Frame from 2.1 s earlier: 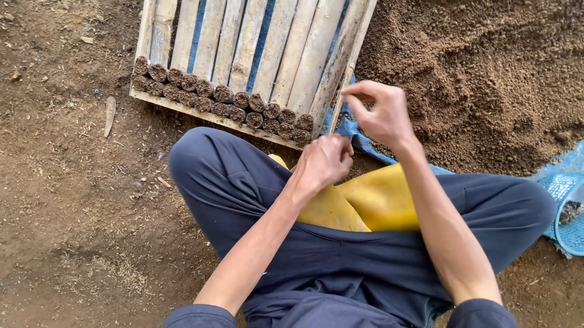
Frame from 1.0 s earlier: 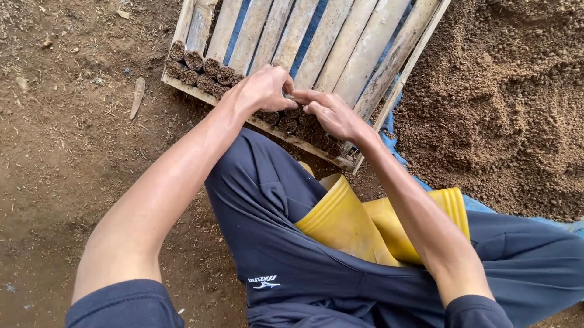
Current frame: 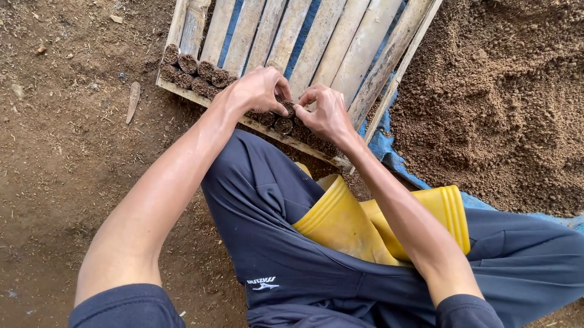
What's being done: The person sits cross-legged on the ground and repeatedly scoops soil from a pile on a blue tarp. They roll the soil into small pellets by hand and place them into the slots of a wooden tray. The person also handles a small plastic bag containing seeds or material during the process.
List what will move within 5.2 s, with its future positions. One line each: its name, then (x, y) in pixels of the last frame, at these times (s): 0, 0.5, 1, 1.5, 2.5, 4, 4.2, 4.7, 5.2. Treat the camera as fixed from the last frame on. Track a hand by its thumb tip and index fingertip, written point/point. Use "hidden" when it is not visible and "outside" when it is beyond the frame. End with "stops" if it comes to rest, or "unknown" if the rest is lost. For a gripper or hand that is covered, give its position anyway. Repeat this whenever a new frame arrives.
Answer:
left hand: (283, 116)/(287, 103) (282, 115)/(285, 104) (285, 99)/(288, 97) (297, 84)/(300, 97) (449, 192)/(450, 178) outside outside outside outside
right hand: (300, 107)/(299, 111) (298, 109)/(300, 114) (301, 97)/(296, 102) (319, 88)/(320, 91) (450, 174)/(461, 148) outside outside outside outside

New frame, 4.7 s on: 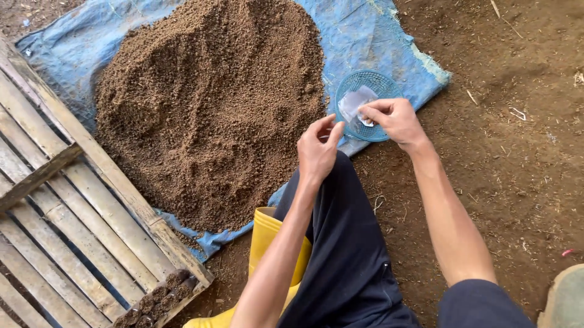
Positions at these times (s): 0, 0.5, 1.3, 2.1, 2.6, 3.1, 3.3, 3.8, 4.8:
small clear plastic bag: (361, 113) (319, 126) (228, 188) (210, 235) (218, 234) (220, 231) (219, 231) (218, 227) (215, 227)
left hand: (342, 125)/(336, 117) (320, 124)/(320, 127) (225, 188)/(233, 192) (203, 231)/(209, 231) (210, 228)/(217, 233) (213, 229)/(214, 229) (217, 229)/(218, 228) (208, 229)/(215, 230) (216, 227)/(213, 223)
right hand: (362, 110)/(358, 111) (318, 137)/(315, 135) (232, 196)/(235, 202) (210, 236)/(212, 237) (217, 236)/(221, 232) (222, 229)/(222, 229) (222, 236)/(217, 234) (221, 218)/(222, 214) (221, 229)/(211, 227)

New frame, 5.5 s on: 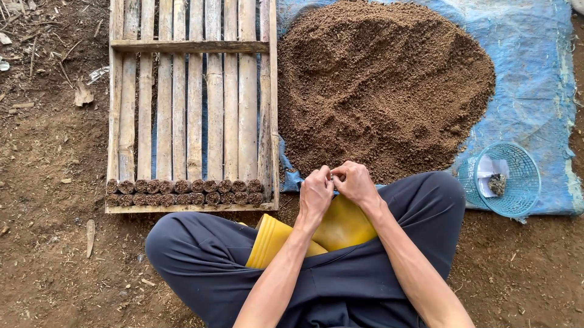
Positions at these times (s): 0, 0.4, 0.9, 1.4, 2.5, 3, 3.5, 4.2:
small clear plastic bag: (331, 177) (329, 176) (332, 171) (336, 174) (330, 171) (331, 170) (329, 169) (329, 163)
left hand: (328, 181)/(330, 181) (330, 181)/(329, 181) (330, 176)/(325, 168) (328, 173)/(330, 173) (329, 175)/(330, 179) (331, 174)/(332, 175) (322, 170)/(325, 171) (322, 166)/(324, 164)
right hand: (335, 177)/(332, 173) (335, 177)/(332, 172) (332, 175)/(336, 165) (339, 173)/(334, 163) (333, 169)/(335, 168) (332, 167)/(333, 170) (333, 165)/(332, 165) (333, 172)/(326, 163)

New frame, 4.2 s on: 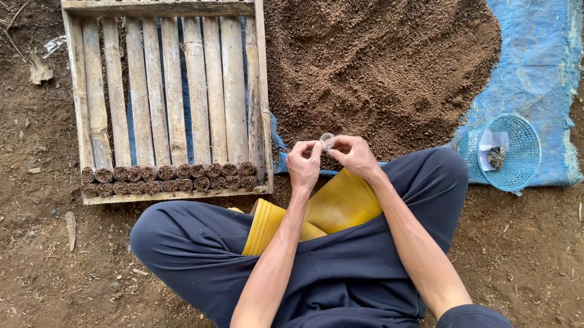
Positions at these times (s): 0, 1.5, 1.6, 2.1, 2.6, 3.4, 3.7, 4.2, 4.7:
right hand: (331, 152)/(322, 141) (330, 149)/(327, 148) (330, 149)/(326, 147) (333, 151)/(330, 147) (326, 155)/(327, 137) (328, 149)/(327, 147) (330, 145)/(329, 142) (327, 97)/(344, 80) (352, 90)/(349, 94)

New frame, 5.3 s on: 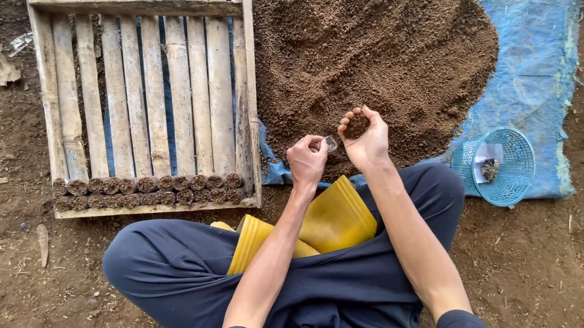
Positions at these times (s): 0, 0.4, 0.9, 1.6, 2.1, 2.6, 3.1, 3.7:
small clear plastic bag: (330, 144) (327, 146) (328, 143) (328, 144) (324, 143) (319, 139) (323, 140) (317, 139)
handful of brown soil: (356, 126) (341, 128) (344, 128) (339, 129) hidden hidden hidden hidden
left hand: (324, 143)/(324, 140) (321, 143)/(323, 139) (321, 143)/(322, 139) (320, 141)/(322, 137) (316, 140)/(319, 138) (308, 137)/(311, 133) (313, 138)/(315, 135) (316, 140)/(311, 143)
right hand: (365, 106)/(357, 111) (351, 106)/(344, 118) (356, 103)/(348, 124) (350, 103)/(331, 118) (329, 144)/(330, 145) (328, 140)/(328, 140) (322, 143)/(322, 134) (322, 137)/(319, 138)

